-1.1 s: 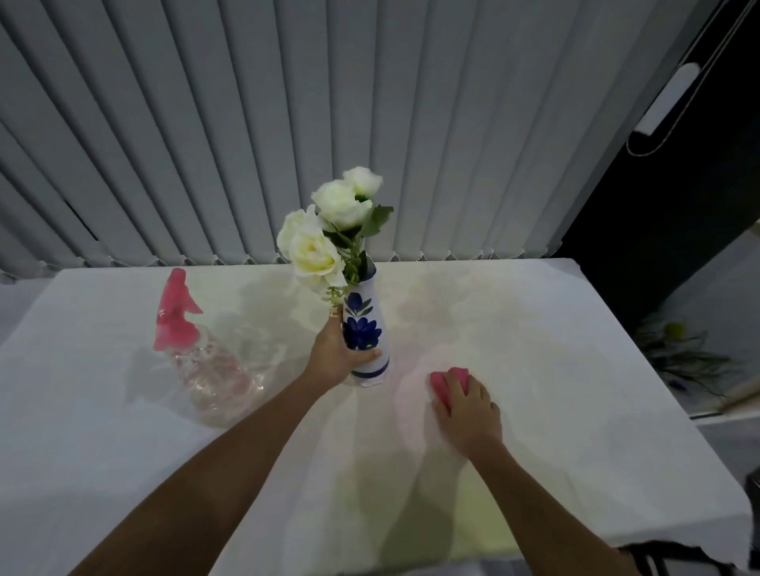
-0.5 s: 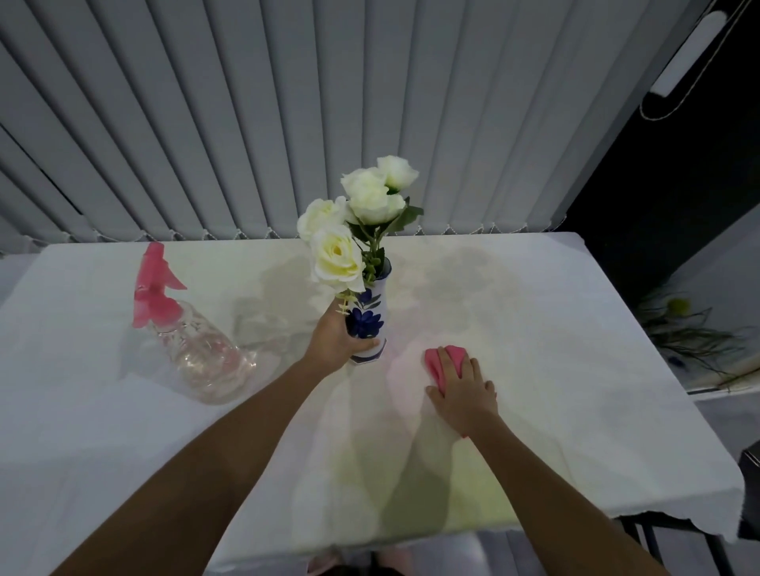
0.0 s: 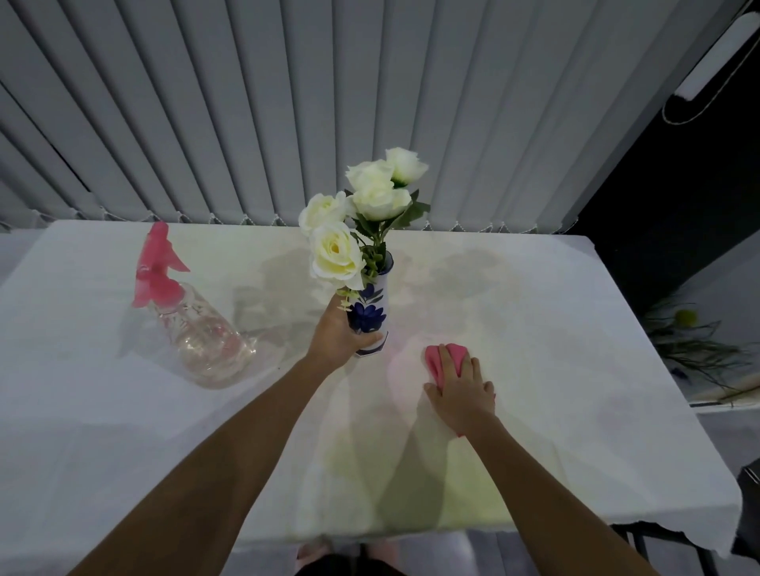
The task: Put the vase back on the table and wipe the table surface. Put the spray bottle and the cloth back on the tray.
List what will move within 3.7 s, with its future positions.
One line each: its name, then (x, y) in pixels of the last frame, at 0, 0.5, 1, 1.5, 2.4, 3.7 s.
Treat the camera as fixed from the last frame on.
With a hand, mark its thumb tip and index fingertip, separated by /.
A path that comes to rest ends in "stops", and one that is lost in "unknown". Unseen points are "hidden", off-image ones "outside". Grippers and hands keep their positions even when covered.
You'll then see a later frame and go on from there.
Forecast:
clear spray bottle with pink trigger: (190, 321) (190, 321) (187, 315) (193, 324) (518, 443) outside
pink cloth: (450, 367) (452, 367) (451, 366) (451, 366) (680, 545) outside
left hand: (381, 338)/(361, 301) (291, 350)/(274, 323) (240, 323)/(145, 315) (233, 332)/(176, 328) (541, 483)/(502, 423) outside
right hand: (430, 380)/(444, 345) (430, 379)/(444, 348) (430, 384)/(444, 352) (438, 378)/(444, 350) (670, 569)/(677, 519) outside

